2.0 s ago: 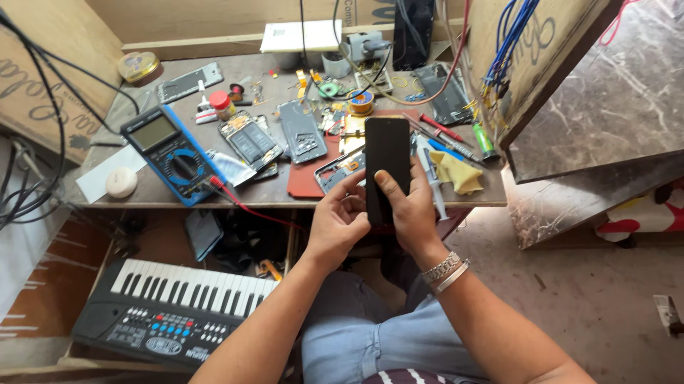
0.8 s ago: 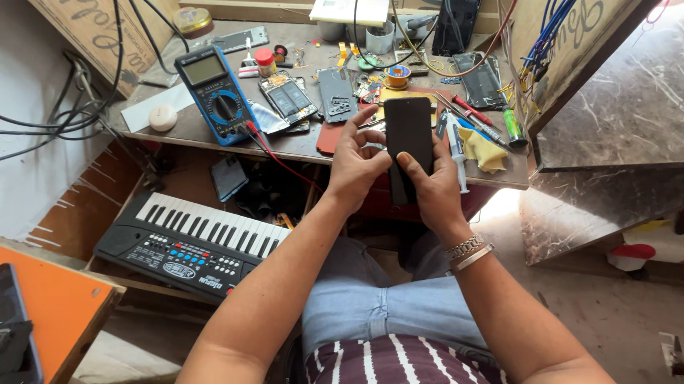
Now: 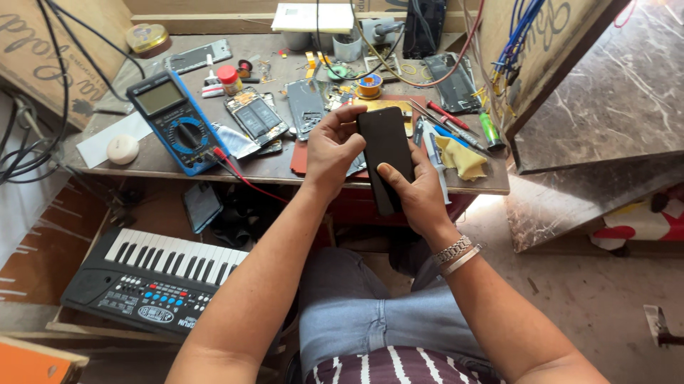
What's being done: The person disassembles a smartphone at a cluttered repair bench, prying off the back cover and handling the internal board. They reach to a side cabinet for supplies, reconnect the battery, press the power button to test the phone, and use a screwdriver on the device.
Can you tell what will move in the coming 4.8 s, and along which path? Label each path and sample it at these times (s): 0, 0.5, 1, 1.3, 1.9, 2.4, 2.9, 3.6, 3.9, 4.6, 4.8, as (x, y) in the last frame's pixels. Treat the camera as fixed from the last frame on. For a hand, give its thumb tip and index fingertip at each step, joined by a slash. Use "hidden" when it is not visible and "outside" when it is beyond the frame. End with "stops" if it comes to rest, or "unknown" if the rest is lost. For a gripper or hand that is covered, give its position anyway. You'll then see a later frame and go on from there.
black smartphone with black battery: (387, 158) (379, 142) (350, 140) (348, 141) (347, 145) (336, 152) (336, 153) (336, 155) (341, 158) (347, 172) (362, 160)
black phone back frame: hidden hidden hidden hidden (349, 143) (339, 150) (340, 151) (337, 154) (342, 156) (348, 170) (363, 159)
left hand: (362, 138)/(365, 109) (378, 151)/(365, 129) (361, 145)/(348, 122) (355, 141)/(339, 117) (348, 147)/(340, 121) (321, 151)/(347, 114) (314, 150)/(348, 119) (314, 154)/(344, 110) (318, 157)/(352, 113) (322, 165)/(357, 128) (333, 154)/(375, 118)
right hand: (381, 166)/(387, 139) (376, 159)/(391, 125) (371, 178)/(385, 125) (382, 180)/(382, 144) (379, 181)/(379, 152) (359, 216)/(355, 183) (363, 209)/(360, 196) (381, 195)/(379, 179) (376, 203)/(376, 188) (385, 173)/(381, 169) (387, 163)/(387, 158)

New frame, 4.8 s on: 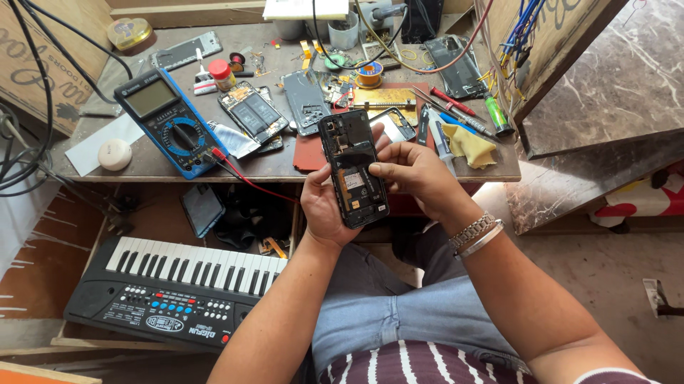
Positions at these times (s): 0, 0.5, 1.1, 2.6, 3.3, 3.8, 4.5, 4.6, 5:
black phone back frame: (355, 167) (350, 168) (380, 138) (429, 139) stops
left hand: (326, 165)/(364, 127) (323, 163)/(358, 129) (328, 156)/(358, 129) (338, 151)/(374, 129) (334, 151)/(371, 131) (329, 148)/(369, 124) (327, 154)/(367, 132) (329, 155)/(370, 135) (335, 157)/(377, 139)
right hand: (378, 167)/(379, 162) (372, 164)/(375, 164) (389, 146)/(387, 142) (372, 181)/(373, 138) (368, 174)/(368, 138) (372, 175)/(372, 135) (370, 184)/(376, 134) (376, 176)/(383, 133) (400, 130)/(385, 117)

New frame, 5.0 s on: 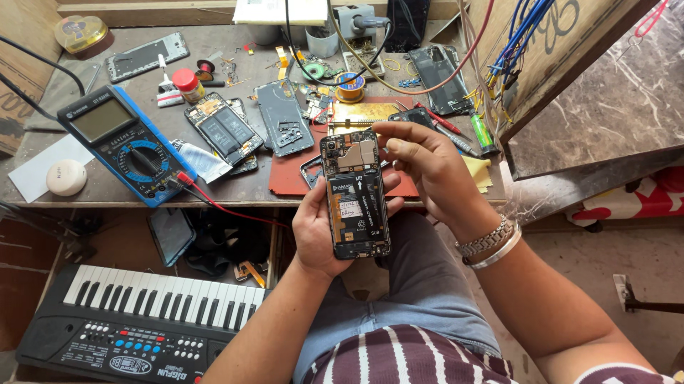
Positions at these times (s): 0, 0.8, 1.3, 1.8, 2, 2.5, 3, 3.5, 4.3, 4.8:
black smartphone with black battery: (355, 194) (354, 197) (323, 188) (332, 192) (336, 195) (333, 174) (338, 183) (305, 130) (283, 106) (289, 110)
left hand: (322, 174)/(370, 154) (320, 178)/(366, 154) (288, 177)/(326, 147) (297, 179)/(334, 149) (306, 177)/(341, 152) (315, 156)/(340, 134) (328, 173)/(333, 147) (307, 129)/(307, 111) (281, 104)/(280, 79) (285, 110)/(277, 89)
right hand: (395, 144)/(378, 128) (397, 155)/(389, 135) (449, 127)/(450, 119) (459, 139)/(459, 130) (467, 139)/(464, 130) (501, 180)/(498, 171) (475, 170)/(474, 163) (439, 177)/(434, 171) (443, 180)/(440, 171) (442, 181)/(439, 173)

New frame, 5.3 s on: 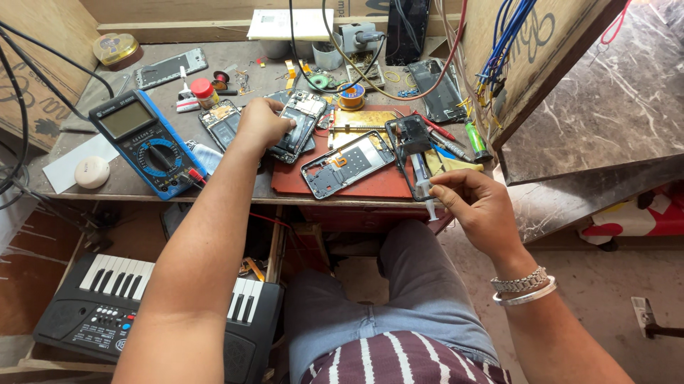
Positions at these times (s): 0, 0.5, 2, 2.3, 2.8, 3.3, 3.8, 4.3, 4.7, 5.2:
left hand: (295, 124)/(285, 111) (291, 100)/(286, 89) (678, 175)/(662, 156) (682, 164)/(657, 157) (670, 167)/(645, 157) (681, 167)/(655, 159) (679, 158)/(663, 153) (642, 256)/(619, 246) (510, 266)/(495, 265) (364, 301)/(345, 310)
right hand: (438, 191)/(433, 183) (463, 197)/(461, 188) outside outside outside outside outside (622, 147)/(629, 138) (543, 128)/(546, 123) (314, 151)/(315, 134)

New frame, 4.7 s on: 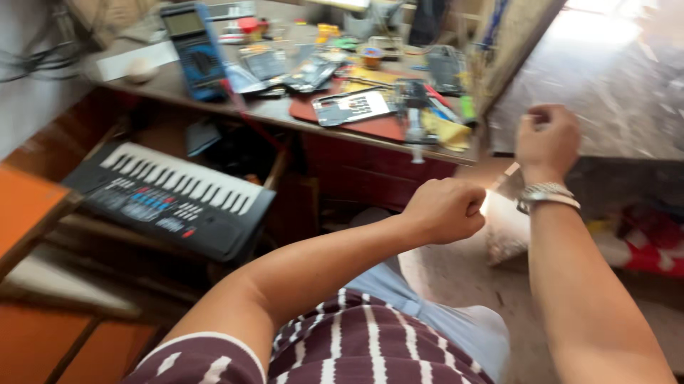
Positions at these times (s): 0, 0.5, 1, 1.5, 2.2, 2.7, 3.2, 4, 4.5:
smartphone with white and yellow battery: hidden hidden hidden hidden hidden hidden outside (327, 104) (345, 108)
left hand: (475, 217)/(463, 214) (342, 189)/(325, 198) outside unknown
right hand: (527, 112)/(530, 109) (327, 72)/(331, 60) outside unknown

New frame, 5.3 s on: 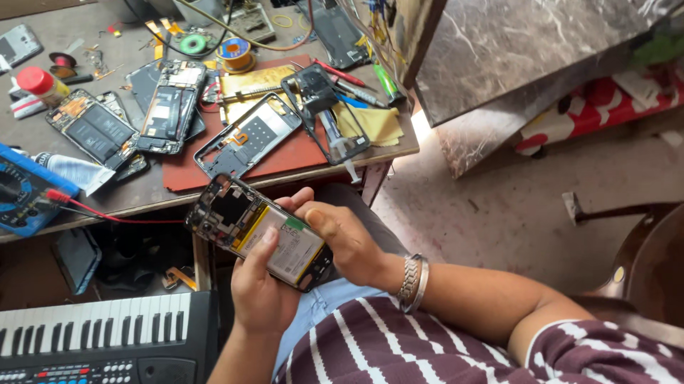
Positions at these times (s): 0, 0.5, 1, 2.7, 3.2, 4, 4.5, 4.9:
smartphone with white and yellow battery: (262, 231) (221, 204) (225, 183) (225, 188) (186, 213) (121, 249) (153, 243) (73, 259)
red charging cable: (310, 21) (310, 21) (310, 21) outside outside (353, 188) (324, 136) (326, 126)
left hand: (271, 233)/(286, 199) (229, 200)/(243, 169) (234, 177)/(246, 142) (234, 180)/(241, 148) (199, 202)/(209, 161) (112, 221)/(154, 121) (144, 213)/(180, 123) (154, 236)/(144, 136)
right hand: (317, 216)/(295, 231) (424, 150)/(427, 142) (446, 121)/(446, 105) unknown

